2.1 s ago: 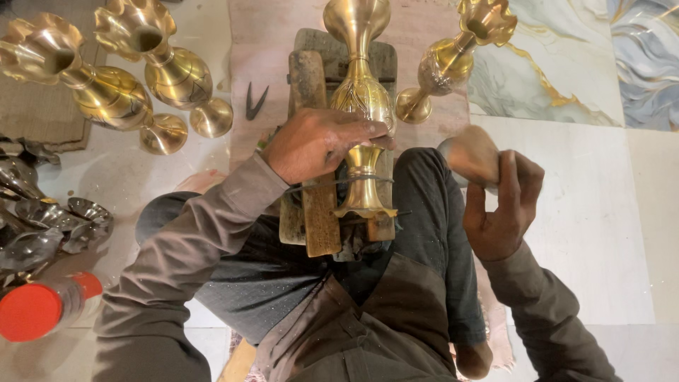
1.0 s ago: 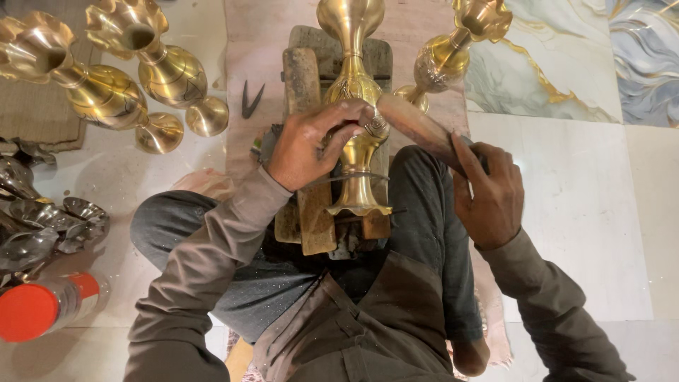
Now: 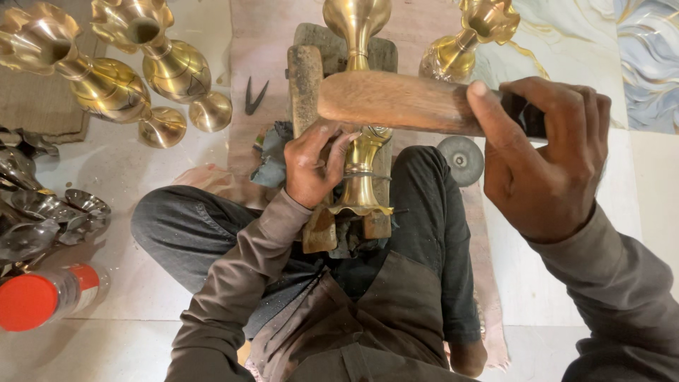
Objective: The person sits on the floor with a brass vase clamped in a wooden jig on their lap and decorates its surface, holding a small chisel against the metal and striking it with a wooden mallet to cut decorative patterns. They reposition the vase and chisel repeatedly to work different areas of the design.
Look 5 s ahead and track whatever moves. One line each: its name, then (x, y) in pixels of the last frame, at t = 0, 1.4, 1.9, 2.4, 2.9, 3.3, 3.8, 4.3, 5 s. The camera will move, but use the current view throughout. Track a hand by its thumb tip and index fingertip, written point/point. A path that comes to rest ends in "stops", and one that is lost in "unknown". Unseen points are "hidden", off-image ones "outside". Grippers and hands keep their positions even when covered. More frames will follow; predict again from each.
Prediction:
wooden mallet with dark handle: (440, 106) (434, 124) (447, 122) (476, 117) (483, 136) (515, 154) (446, 139) (454, 120) (446, 68)
small metal chisel: hidden hidden (355, 119) (372, 125) (383, 129) (384, 131) (326, 97) (339, 111) (330, 119)
left hand: (347, 132)/(344, 121) (342, 133)/(335, 118) (360, 129)/(361, 106) (362, 133)/(374, 105) (354, 133)/(395, 111) (356, 142)/(393, 116) (341, 108)/(331, 75) (352, 118)/(340, 79) (349, 119)/(335, 86)
right hand: (497, 113)/(468, 83) (489, 133)/(462, 112) (472, 141)/(451, 112) (480, 147)/(501, 104) (481, 161)/(506, 122) (490, 168)/(538, 137) (469, 176)/(468, 135) (479, 136)/(461, 110) (485, 73)/(436, 49)

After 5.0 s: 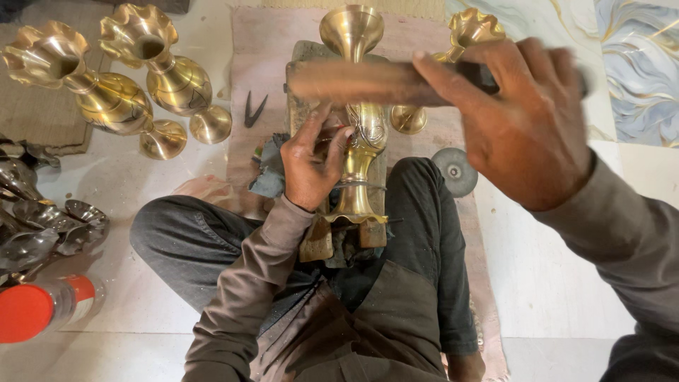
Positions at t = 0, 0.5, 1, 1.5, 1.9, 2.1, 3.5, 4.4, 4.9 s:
wooden mallet with dark handle: (435, 83) (417, 69) (447, 98) (461, 95) (456, 78) (464, 71) (480, 120) (479, 176) (435, 187)
small metal chisel: (327, 132) (327, 132) (328, 140) (327, 132) (331, 131) (334, 127) (388, 118) (400, 136) (400, 137)
left hand: (345, 131)/(331, 100) (346, 134)/(327, 103) (348, 139)/(329, 121) (344, 131)/(320, 105) (346, 132)/(324, 109) (350, 128)/(326, 94) (376, 127)/(400, 93) (378, 144)/(415, 124) (374, 138)/(415, 125)
right hand: (472, 88)/(425, 66) (466, 82)/(419, 56) (449, 96)/(412, 78) (466, 92)/(431, 74) (460, 79)/(415, 60) (477, 70)/(431, 53) (492, 160)/(505, 112) (463, 194)/(488, 163) (433, 215)/(446, 178)

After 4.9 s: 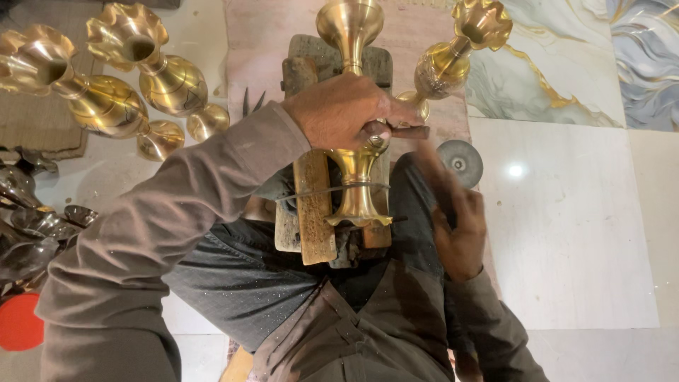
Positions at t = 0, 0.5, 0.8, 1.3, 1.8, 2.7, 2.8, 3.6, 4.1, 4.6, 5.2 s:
wooden mallet with dark handle: (440, 183) (467, 161) (487, 131) (467, 107) (455, 96) (416, 46) (458, 61) (428, 145) (442, 148) (425, 193) (484, 204)
small metal chisel: (403, 133) (403, 131) (399, 115) (348, 108) (329, 126) (333, 128) (334, 129) (327, 127) (386, 120) (408, 151) (408, 159)
left hand: (376, 135)/(418, 120) (375, 133)/(421, 116) (382, 124)/(414, 103) (363, 111)/(367, 76) (348, 123)/(326, 88) (349, 127)/(329, 98) (351, 127)/(330, 103) (346, 133)/(325, 111) (378, 139)/(394, 113) (386, 152)/(413, 150) (387, 153)/(415, 153)
right hand: (438, 211)/(451, 173) (474, 193)/(485, 160) (492, 165)/(507, 126) (507, 139)/(495, 91) (482, 106)/(454, 83) (463, 53)/(410, 28) (471, 53)/(418, 46) (442, 173)/(444, 135) (452, 181)/(461, 142) (421, 218)/(437, 180) (445, 220)/(494, 204)

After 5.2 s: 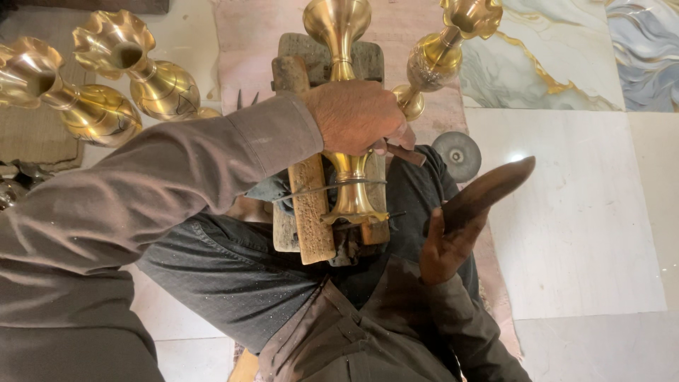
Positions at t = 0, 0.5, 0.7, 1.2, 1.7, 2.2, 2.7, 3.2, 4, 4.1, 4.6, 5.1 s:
wooden mallet with dark handle: (483, 194) (456, 196) (487, 194) (437, 191) (422, 166) (426, 123) (427, 103) (416, 109) (437, 125) (433, 128) (458, 142) (439, 161)
small metal chisel: (403, 153) (404, 145) (405, 146) (401, 150) (341, 117) (337, 130) (337, 134) hidden hidden hidden hidden hidden
left hand: (382, 148)/(410, 147) (385, 149)/(407, 143) (388, 145)/(408, 141) (379, 148)/(402, 141) (356, 127)/(356, 116) (351, 136)/(344, 122) (353, 136)/(345, 122) (353, 134)/(347, 125) (356, 143)/(358, 125) (355, 145)/(358, 129) (352, 150)/(351, 136) (360, 162)/(360, 142)
right hand: (444, 213)/(493, 194) (436, 213)/(459, 190) (444, 216)/(486, 194) (426, 223)/(448, 191) (424, 203)/(441, 163) (456, 161)/(446, 118) (481, 136)/(464, 92) (474, 126)/(446, 96) (480, 131)/(453, 119) (478, 137)/(452, 121) (491, 145)/(452, 131) (481, 160)/(459, 142)

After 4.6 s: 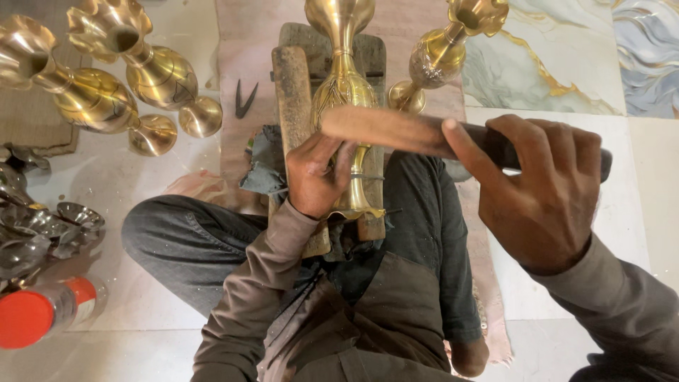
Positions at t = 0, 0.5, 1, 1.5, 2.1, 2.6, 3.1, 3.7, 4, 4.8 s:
wooden mallet with dark handle: (456, 140) (437, 158) (461, 156) (392, 270) (345, 248) (425, 156) (423, 155) (456, 162) (488, 145) (466, 112)
small metal chisel: hidden hidden hidden (303, 152) (303, 152) (318, 99) (379, 115) (384, 127) (381, 113) (373, 100)
left hand: (350, 145)/(349, 131) (357, 158)/(358, 137) (353, 152)/(352, 137) (314, 157)/(297, 144) (311, 149)/(298, 149) (339, 111)/(332, 67) (353, 118)/(392, 97) (366, 124)/(398, 119) (373, 126)/(396, 101) (362, 118)/(375, 80)
right hand: (490, 145)/(451, 129) (479, 160)/(457, 140) (490, 163)/(461, 152) (392, 220)/(406, 196) (361, 215)/(364, 200) (412, 196)/(434, 174) (437, 193)/(448, 157) (458, 190)/(483, 161) (474, 183)/(490, 142) (489, 153)/(503, 105)

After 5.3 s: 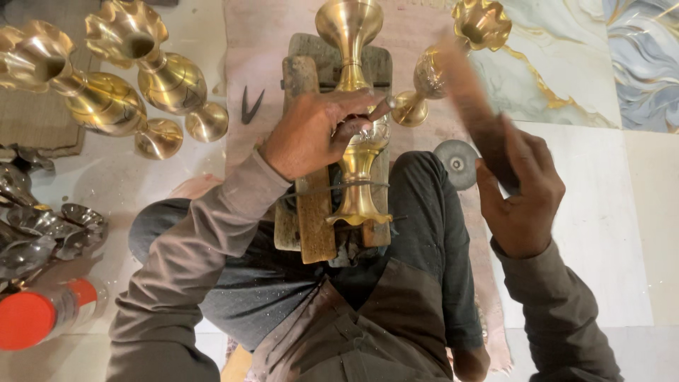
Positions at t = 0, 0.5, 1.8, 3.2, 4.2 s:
wooden mallet with dark handle: (480, 119) (450, 122) (454, 153) (444, 77) (436, 58)
small metal chisel: (378, 110) (374, 115) (370, 138) (328, 125) (355, 104)
left hand: (366, 126)/(383, 92) (364, 126)/(379, 100) (352, 141)/(379, 124) (341, 127)/(318, 107) (358, 119)/(354, 80)
right hand: (488, 164)/(489, 121) (483, 166)/(487, 122) (475, 182)/(489, 153) (460, 77)/(432, 62) (502, 91)/(475, 65)

